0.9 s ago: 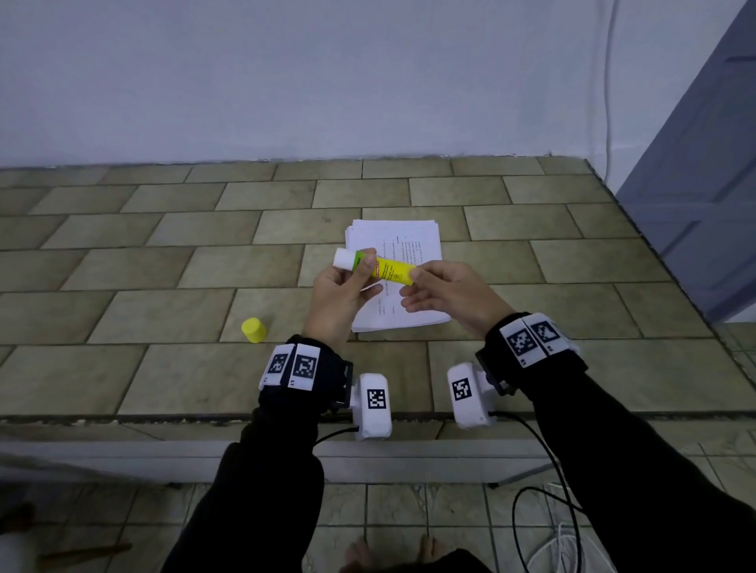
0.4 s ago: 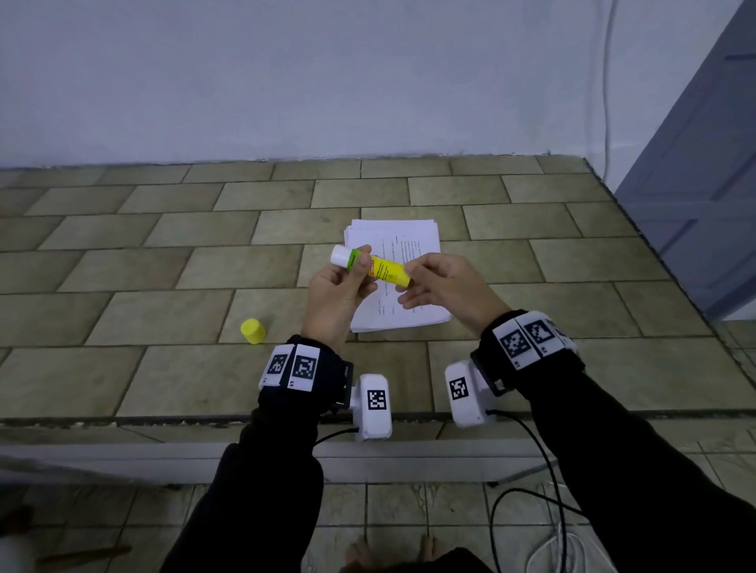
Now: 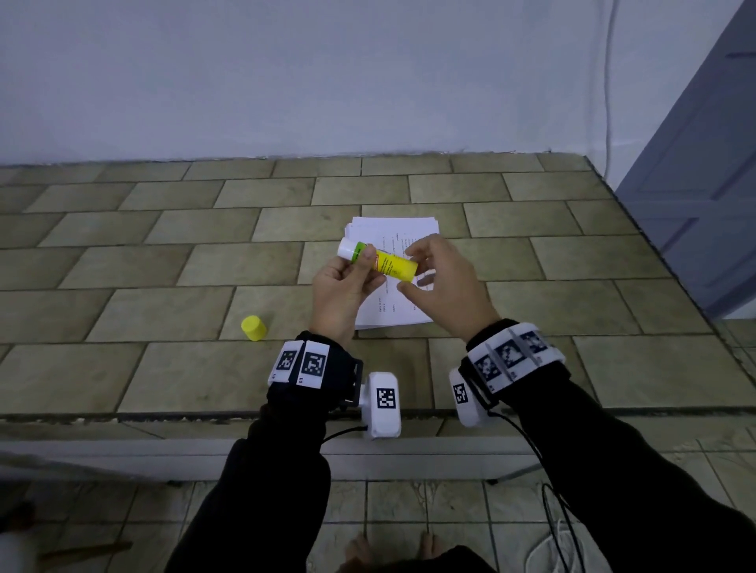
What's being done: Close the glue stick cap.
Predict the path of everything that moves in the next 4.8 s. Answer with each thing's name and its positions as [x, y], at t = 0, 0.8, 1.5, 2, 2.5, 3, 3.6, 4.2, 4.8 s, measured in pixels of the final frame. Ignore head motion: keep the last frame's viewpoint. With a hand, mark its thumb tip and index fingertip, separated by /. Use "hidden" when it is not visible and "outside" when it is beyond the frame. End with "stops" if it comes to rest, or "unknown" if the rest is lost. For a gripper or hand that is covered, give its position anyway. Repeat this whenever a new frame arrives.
yellow glue stick: [378, 260] [379, 263] [390, 265] [393, 268] [392, 279] [389, 284] [416, 292] [434, 302] [430, 314]
yellow glue stick cap: [254, 327] [254, 327] [254, 327] [254, 327] [254, 327] [254, 327] [254, 327] [293, 319] [381, 309]
left hand: [368, 250]/[373, 252] [370, 252]/[375, 255] [377, 252]/[382, 258] [381, 256]/[384, 261] [381, 268]/[383, 269] [377, 273]/[382, 278] [398, 281]/[391, 272] [302, 308]/[290, 304] [375, 290]/[380, 303]
right hand: [401, 281]/[409, 258] [411, 268]/[408, 274] [411, 290]/[418, 272] [411, 293]/[420, 276] [413, 298]/[413, 281] [415, 297]/[409, 295] [406, 302]/[411, 282] [425, 313]/[430, 291] [421, 323]/[425, 307]

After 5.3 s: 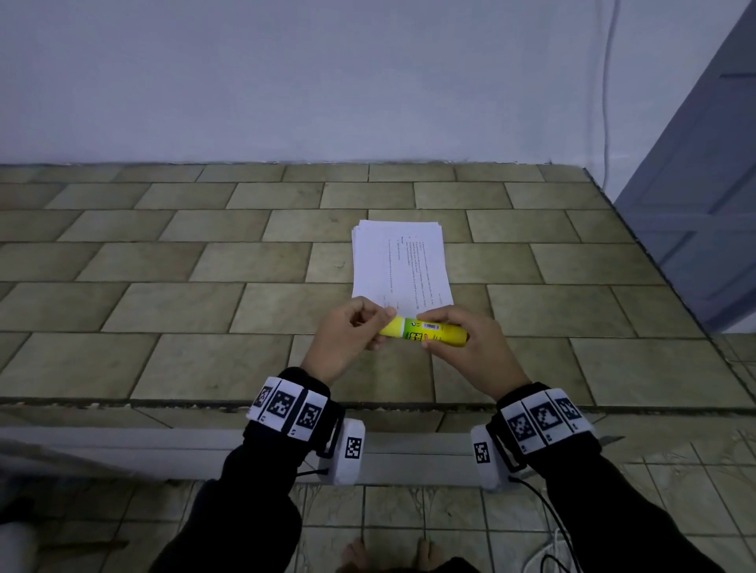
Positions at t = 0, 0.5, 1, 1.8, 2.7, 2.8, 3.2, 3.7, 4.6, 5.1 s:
yellow glue stick: [430, 332] [429, 324] [431, 318] [434, 322] [435, 316] [432, 319] [434, 321] [426, 322] [485, 326] [485, 326]
yellow glue stick cap: [390, 327] [390, 318] [393, 312] [397, 317] [397, 308] [395, 315] [398, 313] [393, 305] [495, 306] [495, 305]
left hand: [389, 308]/[384, 318] [381, 292]/[380, 326] [385, 283]/[384, 308] [400, 326]/[402, 310] [395, 285]/[396, 286] [398, 298]/[398, 315] [402, 323]/[407, 307] [400, 316]/[403, 294] [354, 330]/[339, 307] [348, 320]/[330, 303]
right hand: [423, 345]/[419, 319] [421, 332]/[420, 312] [424, 325]/[420, 306] [429, 329]/[425, 313] [430, 316]/[423, 305] [427, 319]/[420, 310] [430, 316]/[420, 315] [417, 329]/[411, 312] [468, 343]/[484, 336] [462, 347]/[488, 316]

